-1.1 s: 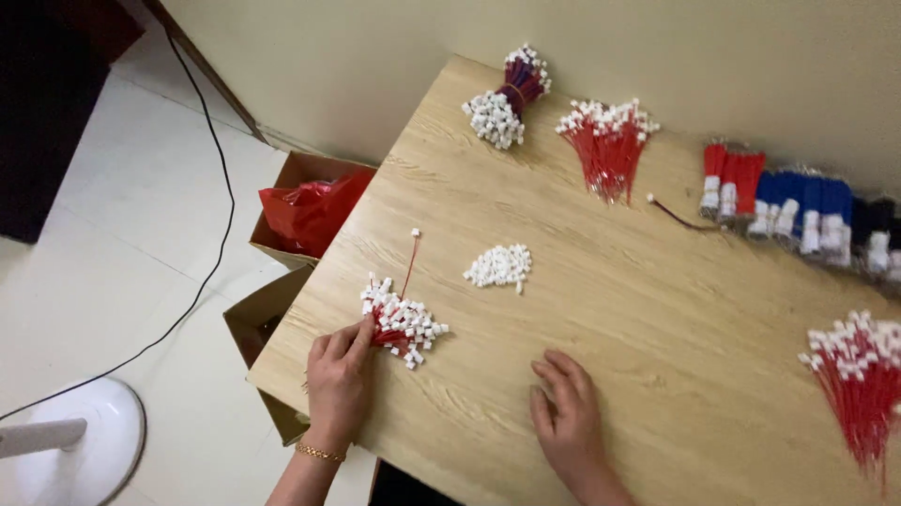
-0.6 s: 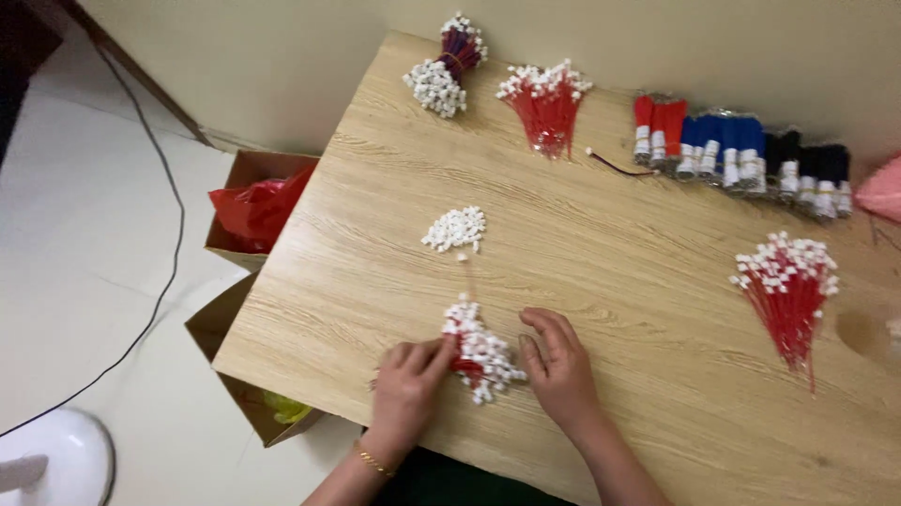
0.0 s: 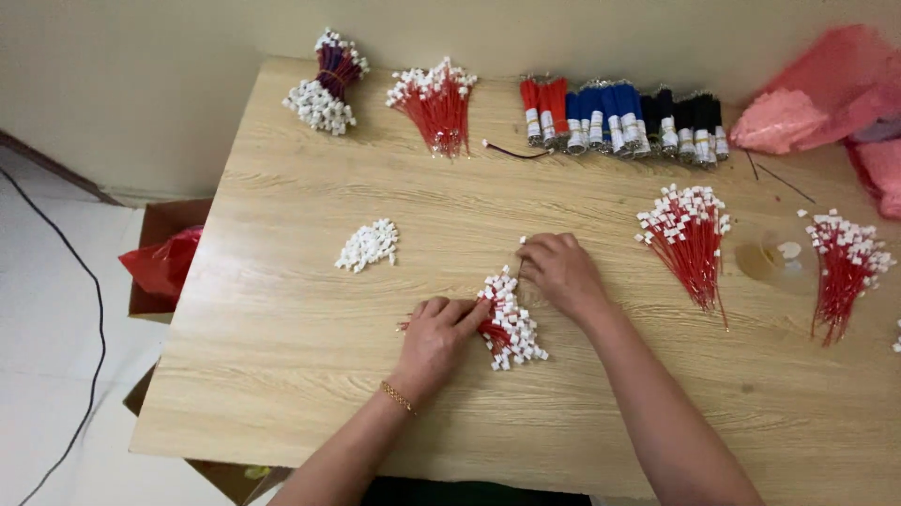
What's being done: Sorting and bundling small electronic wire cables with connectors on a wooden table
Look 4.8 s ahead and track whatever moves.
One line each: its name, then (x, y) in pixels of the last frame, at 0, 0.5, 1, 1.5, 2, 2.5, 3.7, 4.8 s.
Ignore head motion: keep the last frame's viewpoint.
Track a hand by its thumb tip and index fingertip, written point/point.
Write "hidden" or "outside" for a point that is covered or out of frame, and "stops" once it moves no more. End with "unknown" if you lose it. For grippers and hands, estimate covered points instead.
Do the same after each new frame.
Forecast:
bunch of red wires with white connectors: (496, 325) (500, 292) (456, 292) (469, 301) (464, 288) (478, 254) (444, 265) (455, 286)
pile of small white connectors: (369, 245) (369, 245) (369, 245) (369, 245) (375, 236) hidden (305, 199) (315, 195)
single red wire with white connector: (517, 267) (535, 259) (582, 275) (529, 263) (475, 250) (418, 236) (386, 306) (419, 295)
left hand: (471, 326)/(492, 306) (476, 296)/(489, 277) (442, 319)/(434, 292) (476, 339)/(446, 293) (422, 265)/(399, 218) (400, 227)/(402, 209) (351, 196)/(360, 174) (399, 301)/(404, 286)
right hand: (523, 269)/(521, 256) (553, 244)/(569, 229) (586, 241)/(589, 227) (478, 277)/(481, 263) (432, 295)/(472, 241) (455, 268)/(467, 216) (425, 302)/(438, 221) (575, 146)/(572, 139)

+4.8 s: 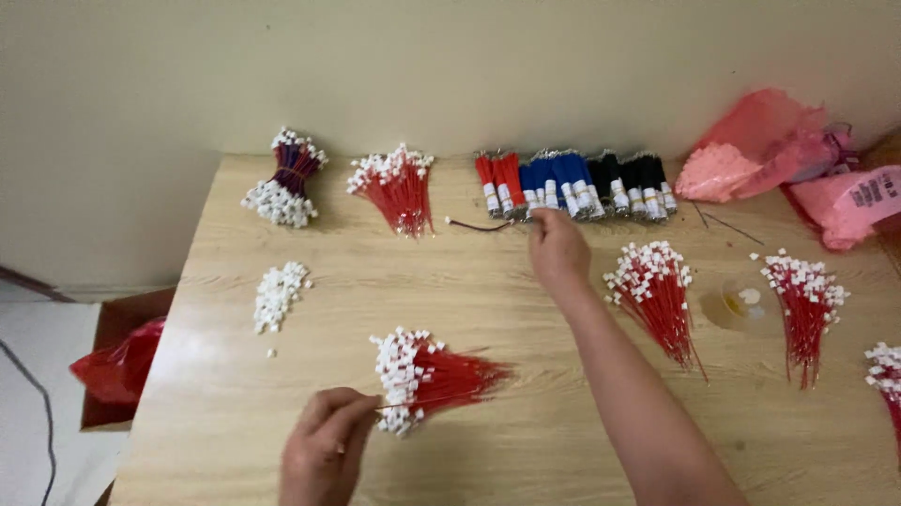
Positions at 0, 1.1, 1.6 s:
blue wire bundle with white label: (545, 187) (549, 178) (462, 422)
left hand: (374, 414)/(378, 398) (379, 401)/(372, 377) (468, 497)/(478, 437)
right hand: (535, 224)/(531, 215) (576, 217)/(576, 206) (520, 433)/(521, 397)

